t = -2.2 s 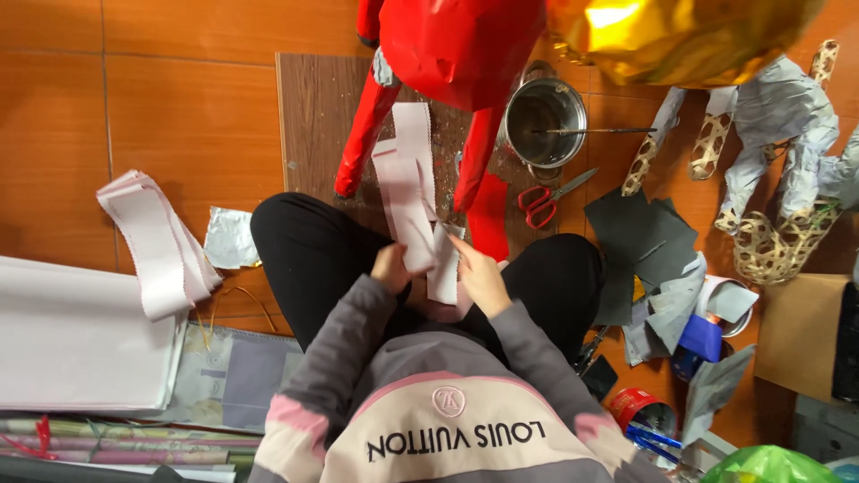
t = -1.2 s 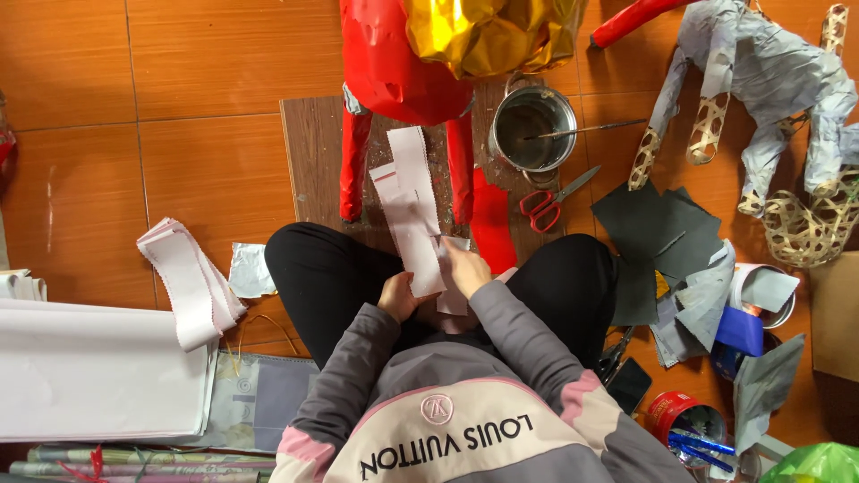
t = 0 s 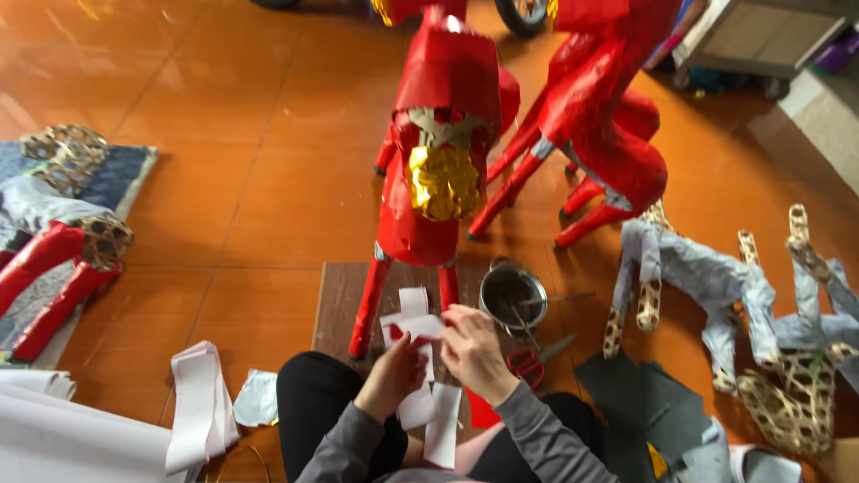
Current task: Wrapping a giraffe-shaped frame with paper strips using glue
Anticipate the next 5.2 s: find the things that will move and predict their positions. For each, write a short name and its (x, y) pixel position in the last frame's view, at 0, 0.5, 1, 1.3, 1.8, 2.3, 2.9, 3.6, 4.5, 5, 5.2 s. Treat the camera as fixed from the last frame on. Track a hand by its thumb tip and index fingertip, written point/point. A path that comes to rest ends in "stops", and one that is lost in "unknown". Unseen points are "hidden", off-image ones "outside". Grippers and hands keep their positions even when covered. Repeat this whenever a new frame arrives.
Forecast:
red paper animal figure with gold muzzle: (429, 181) (429, 181) (429, 181) (429, 181) (436, 202) (436, 193) (437, 185) (431, 237) stops
thin glue stick: (522, 323) (522, 323) (522, 323) hidden hidden hidden hidden hidden (519, 331) (499, 340) (518, 352)
red paper strip with white back: (416, 329) (457, 271) (453, 136) (446, 130) (448, 134) (447, 132) (447, 131) (450, 143) (455, 160) stops
red paper strip with white back: (397, 348) (397, 348) (397, 348) (397, 348) (397, 348) (397, 348) (397, 348) (397, 348) (418, 372) (410, 362) (414, 362)
left hand: (407, 334)/(426, 343) (369, 275)/(376, 263) (357, 89)/(376, 131) (377, 95)/(392, 123) (387, 99)/(402, 127) (397, 112)/(396, 104) (399, 158)/(396, 130) (352, 254)/(355, 245) (411, 377)/(405, 372) (410, 381)/(406, 381) (420, 381)/(415, 385)
right hand: (448, 338)/(444, 334) (564, 260)/(548, 255) (536, 138)/(517, 144) (520, 141)/(503, 149) (502, 139)/(490, 148) (484, 142)/(491, 130) (532, 118)/(504, 98) (515, 281)/(507, 256) (527, 352)/(528, 338) (504, 356)/(491, 358) (528, 378)/(514, 376)

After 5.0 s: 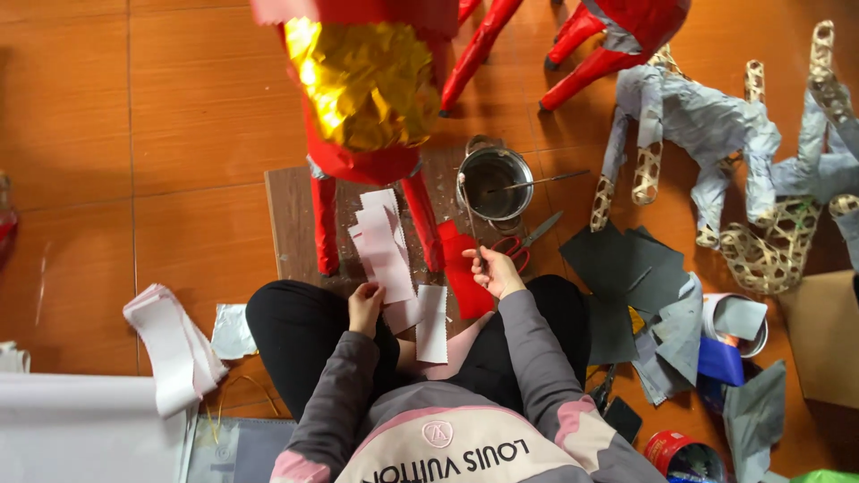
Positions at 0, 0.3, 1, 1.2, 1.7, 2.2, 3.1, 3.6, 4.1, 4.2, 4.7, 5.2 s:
thin glue stick: (472, 228) (493, 244) (378, 254) (387, 262) (411, 292) (406, 280) (398, 259) (453, 252) (500, 228) stops
red paper strip with white back: (383, 258) (384, 257) (386, 275) (388, 275) (381, 275) (381, 268) (385, 283) (388, 272) (387, 235) (378, 234) (411, 225) (344, 12)
left hand: (384, 283)/(380, 283) (394, 279)/(390, 283) (399, 296)/(392, 292) (398, 297)/(387, 298) (389, 296)/(382, 295) (380, 289)/(382, 293) (388, 305)/(392, 310) (391, 290)/(399, 282) (375, 243)/(379, 242) (370, 245)/(380, 246) (297, 248)/(297, 236) outside/(211, 8)
right hand: (480, 247)/(465, 251) (506, 273)/(491, 271) (406, 274)/(395, 262) (413, 287)/(403, 274) (423, 301)/(412, 284) (451, 351)/(442, 343) (420, 292)/(409, 274) (469, 293)/(464, 283) (419, 261)/(416, 257) (406, 259)/(408, 260) (532, 203)/(523, 202) (485, 22)/(472, 35)

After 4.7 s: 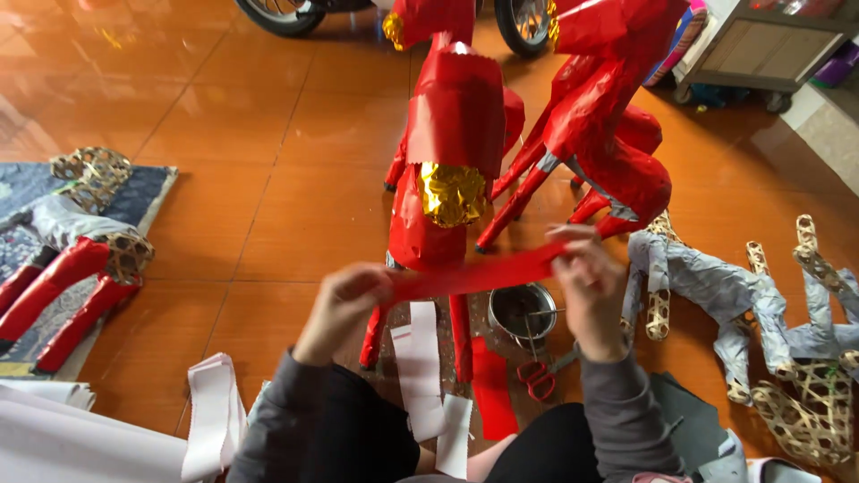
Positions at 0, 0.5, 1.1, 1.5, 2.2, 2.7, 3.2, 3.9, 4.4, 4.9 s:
red paper strip with white back: (472, 275) (445, 157) (434, 157) (431, 157) (430, 153) (433, 152) (432, 151) (428, 154) stops
left hand: (389, 292)/(393, 282) (367, 124)/(384, 155) (386, 131)/(402, 146) (393, 130)/(406, 131) (401, 132)/(410, 133) (401, 151)/(403, 143) (399, 149)/(392, 129) (394, 133)/(396, 121) (392, 157)/(415, 157) (447, 230)/(438, 193)
right hand: (550, 259)/(545, 259) (525, 170)/(518, 175) (490, 176)/(473, 179) (486, 179)/(470, 183) (472, 168)/(466, 171) (454, 172)/(459, 164) (494, 170)/(503, 139) (506, 157)/(516, 123) (480, 176)/(496, 145) (481, 182)/(486, 150)

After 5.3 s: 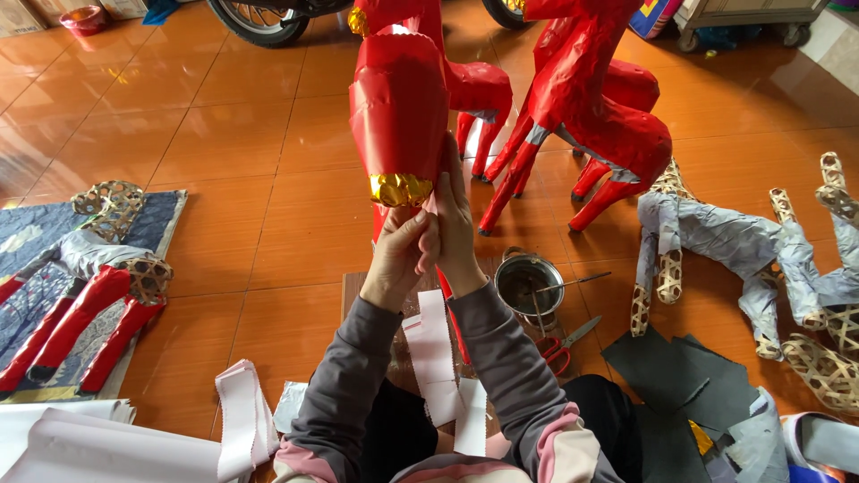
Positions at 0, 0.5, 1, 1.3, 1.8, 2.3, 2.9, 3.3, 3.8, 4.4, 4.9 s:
red paper animal figure with gold muzzle: (401, 172) (403, 172) (405, 174) (410, 168) (415, 168) (411, 169) (409, 175) (412, 192) (381, 185) (372, 225) (363, 217)
red paper strip with white back: (401, 146) (403, 145) (405, 143) (409, 141) (414, 142) (411, 148) (409, 154) (411, 164) (411, 164) hidden hidden
left hand: (421, 215)/(420, 187) (424, 223)/(421, 184) (315, 172)/(333, 147) (349, 134)/(351, 119) (355, 110)/(377, 118) (355, 155)/(372, 133) (339, 154)/(371, 127) (437, 311)/(436, 304) (415, 237)/(385, 224) (311, 258)/(322, 259) (295, 258)/(302, 243)
right hand: (446, 174)/(456, 138) (443, 180)/(455, 143) (454, 155)/(470, 123) (439, 152)/(458, 121) (457, 127)/(465, 92) (442, 155)/(456, 121) (453, 175)/(457, 140) (503, 364)/(494, 354) (509, 385)/(502, 381) (445, 359)/(457, 334) (446, 338)/(455, 317)

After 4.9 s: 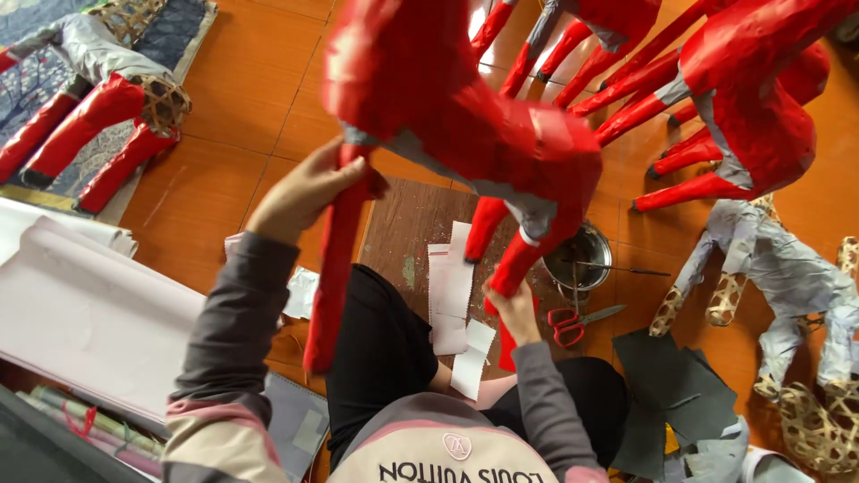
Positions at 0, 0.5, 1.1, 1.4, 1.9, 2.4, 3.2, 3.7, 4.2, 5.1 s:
red paper animal figure with gold muzzle: (456, 134) outside outside outside outside stops
woven bamboo animal frame with red legs: (110, 70) (110, 70) (110, 70) (110, 70) (110, 70) (110, 70) (110, 70) (111, 76) (181, 38) (337, 148)
left hand: (372, 164)/(378, 144) (311, 53)/(289, 39) outside (455, 25)/outside (447, 47)/(438, 28) (429, 81)/(411, 65) (145, 156)/(124, 119) (93, 175)/(40, 136) (163, 99)/(126, 91) (331, 278)/(310, 259)
right hand: (483, 288)/(497, 268) (433, 248)/(437, 245) (433, 256)/(439, 250) (432, 260)/(437, 253) (430, 263)/(434, 255) (428, 260)/(432, 252) (435, 259)/(439, 252) (434, 263)/(439, 252) (433, 252)/(438, 247) (387, 302)/(407, 258)

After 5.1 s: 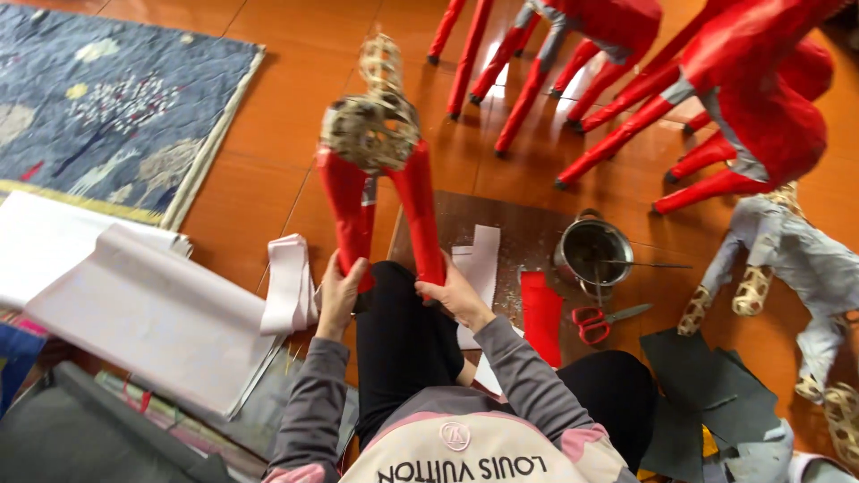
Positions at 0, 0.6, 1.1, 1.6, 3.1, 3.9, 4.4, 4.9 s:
woven bamboo animal frame with red legs: (372, 141) (391, 149) (409, 148) stops
thin glue stick: (597, 284) (597, 284) (597, 284) (582, 276) (501, 340) (482, 267) (487, 268) (607, 281)
left hand: (365, 259)/(346, 244) (371, 267)/(347, 240) (477, 335)/(476, 317) (481, 338)/(478, 317) (465, 329)/(473, 312) (481, 352)/(477, 325) (481, 353)/(477, 325) (489, 334)/(485, 332)
right hand: (415, 280)/(431, 243) (438, 273)/(450, 242) (573, 336)/(568, 342) (594, 301)/(592, 285) (537, 340)/(533, 336) (505, 282)/(499, 274) (507, 288)/(502, 277) (595, 305)/(602, 291)

